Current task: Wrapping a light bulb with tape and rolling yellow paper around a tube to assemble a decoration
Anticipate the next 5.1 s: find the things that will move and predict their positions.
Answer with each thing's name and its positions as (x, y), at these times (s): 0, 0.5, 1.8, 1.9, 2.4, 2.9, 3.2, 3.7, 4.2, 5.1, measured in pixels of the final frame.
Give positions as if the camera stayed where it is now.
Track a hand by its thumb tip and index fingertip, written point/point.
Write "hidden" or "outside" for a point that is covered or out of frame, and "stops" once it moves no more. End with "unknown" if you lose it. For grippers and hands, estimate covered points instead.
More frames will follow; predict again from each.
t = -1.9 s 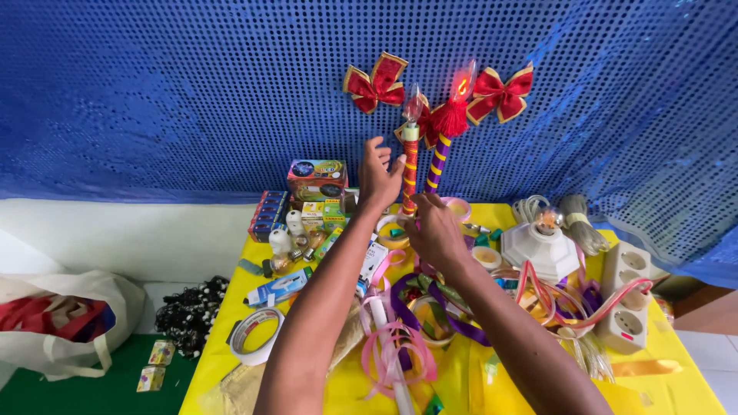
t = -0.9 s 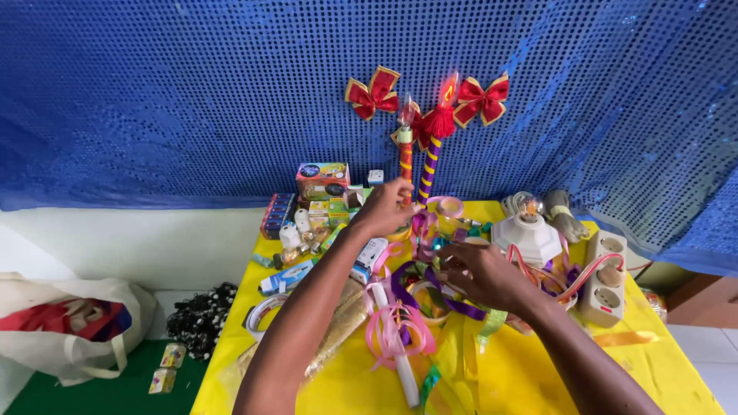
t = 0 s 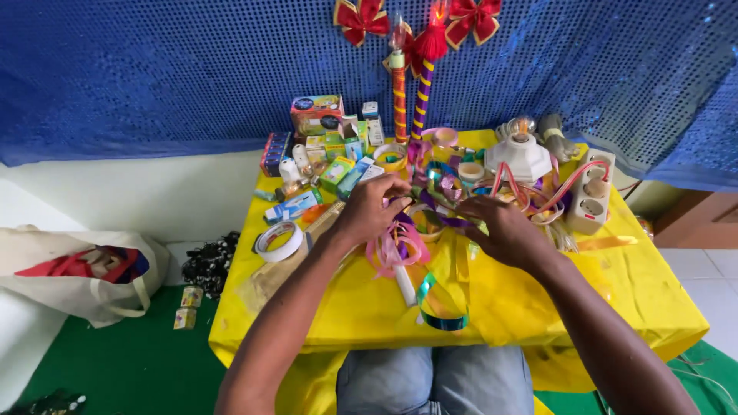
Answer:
white plastic tube: (398, 263) (399, 261) (410, 235) (419, 225) (454, 224) (394, 242) (360, 235) (375, 240) (375, 242) (391, 252)
narrow yellow paper sheet: (542, 288) (542, 288) (542, 288) (542, 288) (542, 288) (542, 288) (542, 288) (542, 288) (517, 278) (460, 272)
wide yellow paper sheet: hidden (517, 302) (517, 302) (517, 302) (517, 302) (517, 302) (517, 302) (517, 302) (502, 292) (441, 285)
curled pink ribbon: (398, 247) (403, 245) (391, 240) (392, 242) (408, 232) stops
left hand: (410, 200)/(412, 190) (388, 227)/(389, 225) (369, 220)/(369, 224) (370, 222)/(371, 225) (381, 231)/(382, 229) (386, 236)/(392, 229) (349, 214)/(368, 221) (364, 219)/(387, 217) (369, 220)/(391, 222) (418, 248)/(408, 246)
right hand: (458, 229)/(456, 211) (435, 252)/(443, 238) (431, 251)/(428, 231) (451, 226)/(445, 217) (524, 244)/(513, 241) (438, 285)/(434, 284) (460, 279)/(461, 265) (524, 267)/(530, 244) (534, 246)/(540, 240) (475, 234)/(474, 222)

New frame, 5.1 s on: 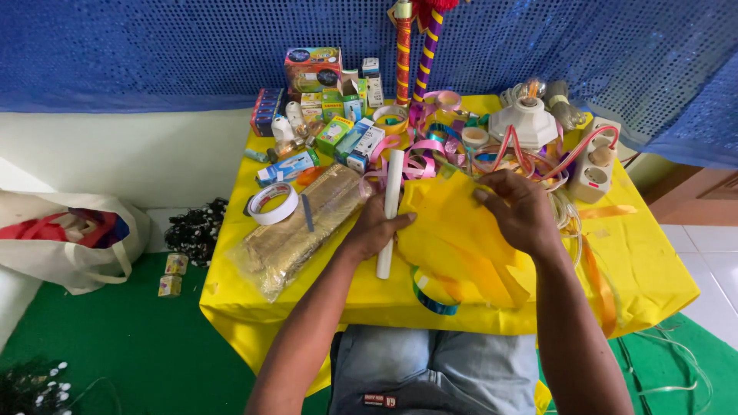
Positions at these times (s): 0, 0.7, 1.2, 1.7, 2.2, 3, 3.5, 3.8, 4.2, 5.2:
white plastic tube: (390, 213) (356, 196) (436, 203) (422, 201) (406, 194) (375, 137) (428, 144) (395, 173) (381, 185) (380, 195)
narrow yellow paper sheet: (467, 231) (500, 211) (487, 195) (472, 190) (475, 182) (496, 186) (464, 168) (426, 167) (397, 180) (390, 150)
wide yellow paper sheet: (450, 242) (458, 242) (464, 240) (448, 229) (428, 233) (406, 224) (401, 252) stops
left hand: (417, 210)/(407, 207) (377, 179)/(366, 184) (472, 202)/(460, 194) (445, 179)/(442, 191) (437, 199)/(420, 190) (393, 163)/(385, 143) (417, 156)/(425, 138) (416, 157)/(421, 149) (400, 158)/(405, 158) (392, 158)/(392, 150)
right hand: (478, 195)/(477, 183) (547, 162)/(551, 163) (518, 152)/(512, 158) (509, 157)/(505, 160) (513, 152)/(514, 153) (520, 154)/(517, 134) (492, 164)/(469, 161) (480, 169)/(477, 157) (442, 203)/(440, 186) (464, 214)/(455, 202)

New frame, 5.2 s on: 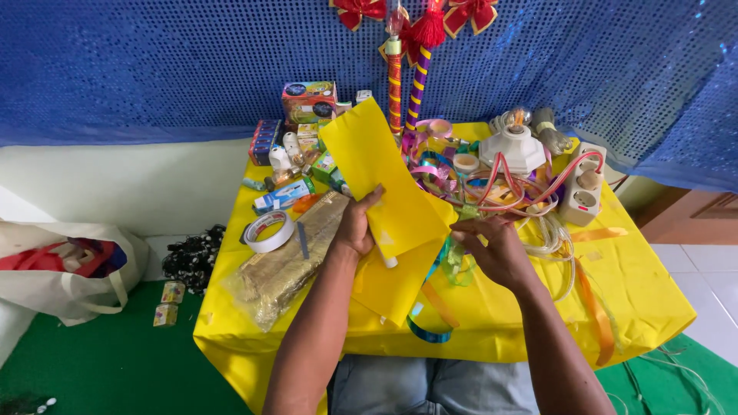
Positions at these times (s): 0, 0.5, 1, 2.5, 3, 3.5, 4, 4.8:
white plastic tube: (375, 219) (377, 211) (378, 203) (391, 206) (388, 203) (388, 211) (385, 218) (398, 219)
narrow yellow paper sheet: (381, 176) (404, 195) (423, 194) (424, 195) (423, 195) (423, 192) (408, 179) (399, 171)
left hand: (385, 183)/(385, 176) (383, 185)/(387, 177) (363, 180)/(381, 179) (390, 183)/(390, 187) (393, 184)/(397, 172) (395, 189)/(398, 174) (383, 180)/(389, 169) (374, 180)/(381, 168)
right hand: (457, 237)/(448, 225) (434, 220)/(431, 219) (449, 223)/(447, 220) (457, 223)/(453, 223) (456, 224)/(455, 221) (453, 228)/(453, 224) (412, 262)/(409, 255) (423, 255)/(422, 236)

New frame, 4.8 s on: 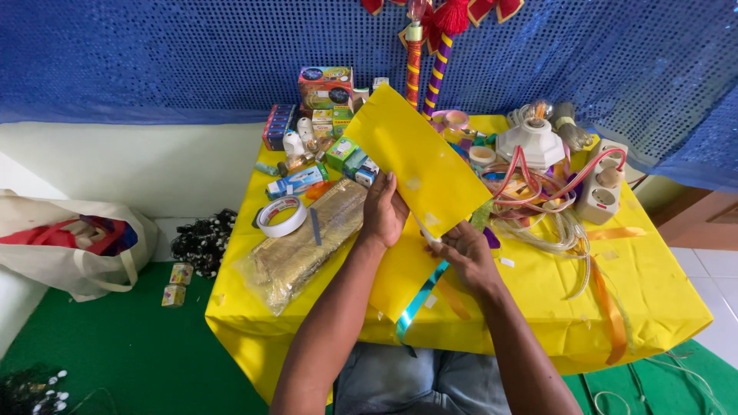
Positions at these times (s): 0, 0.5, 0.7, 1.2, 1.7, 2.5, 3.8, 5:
white plastic tube: (413, 210) (443, 169) (484, 159) (449, 169) (402, 186) (398, 186) (390, 202) (386, 206)
narrow yellow paper sheet: (416, 160) (392, 154) (407, 173) (412, 189) (418, 183) (420, 183) (395, 183) (397, 189)
left hand: (390, 169)/(398, 157) (364, 161)/(374, 162) (373, 169)/(378, 171) (392, 167)/(394, 164) (406, 182)/(400, 174) (396, 174)/(395, 160) (353, 162)/(349, 159) (367, 161)/(362, 162)
right hand: (436, 248)/(436, 228) (450, 233)/(447, 213) (471, 223)/(472, 204) (450, 238)/(453, 213) (425, 249)/(431, 225) (443, 234)/(438, 233) (445, 235)/(441, 236) (437, 243)/(437, 233)

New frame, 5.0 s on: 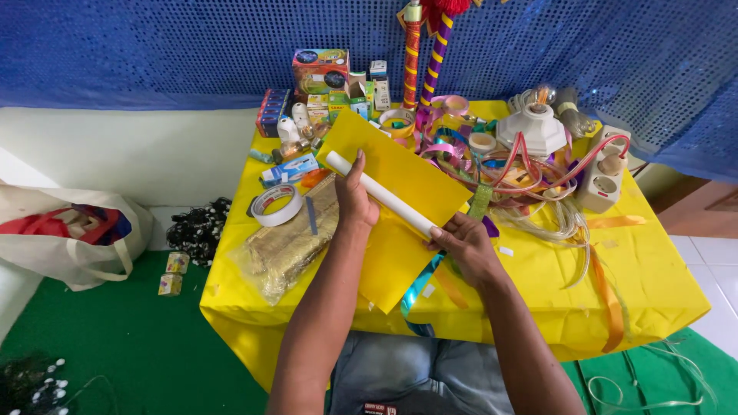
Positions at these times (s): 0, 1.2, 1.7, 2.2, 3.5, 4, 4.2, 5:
white plastic tube: (383, 195) (401, 184) stops
narrow yellow paper sheet: (394, 176) (410, 172) (414, 171) (406, 169) (411, 173) (407, 172) (406, 172) (399, 179)
left hand: (363, 148)/(359, 149) (398, 190)/(396, 159) (408, 183)/(405, 169) (399, 168)/(392, 170) (403, 164)/(401, 159) (403, 161)/(399, 158) (402, 162)/(398, 158) (377, 158)/(374, 156)
right hand: (435, 232)/(435, 221) (451, 220)/(449, 212) (456, 217)/(452, 210) (436, 224)/(438, 225) (453, 223)/(448, 226) (445, 220)/(443, 226) (446, 218)/(442, 224) (446, 217)/(446, 208)

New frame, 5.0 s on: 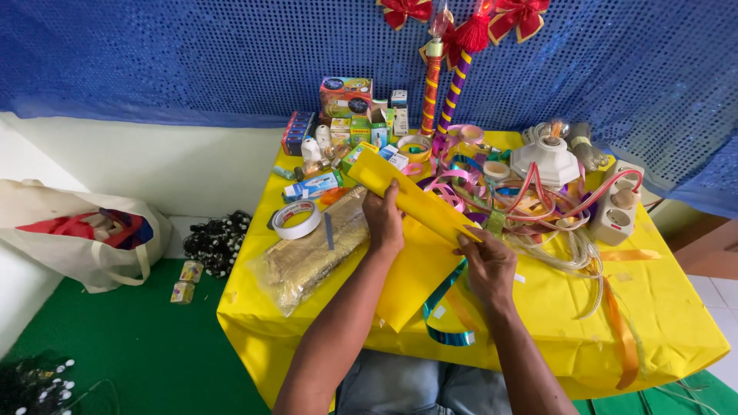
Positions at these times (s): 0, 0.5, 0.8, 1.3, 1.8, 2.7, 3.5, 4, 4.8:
left hand: (396, 178)/(392, 177) (397, 176)/(391, 175) (402, 176)/(393, 175) (387, 179)/(384, 177) (373, 168)/(381, 168) (419, 192)/(413, 183) (425, 196)/(414, 181) (428, 198)/(421, 180) (427, 200)/(424, 180)
right hand: (459, 239)/(459, 230) (465, 237)/(464, 229) (469, 235)/(463, 238) (460, 239)/(461, 227) (467, 236)/(463, 227) (463, 240)/(455, 231) (462, 243)/(449, 238) (458, 242)/(444, 240) (457, 243)/(447, 234)

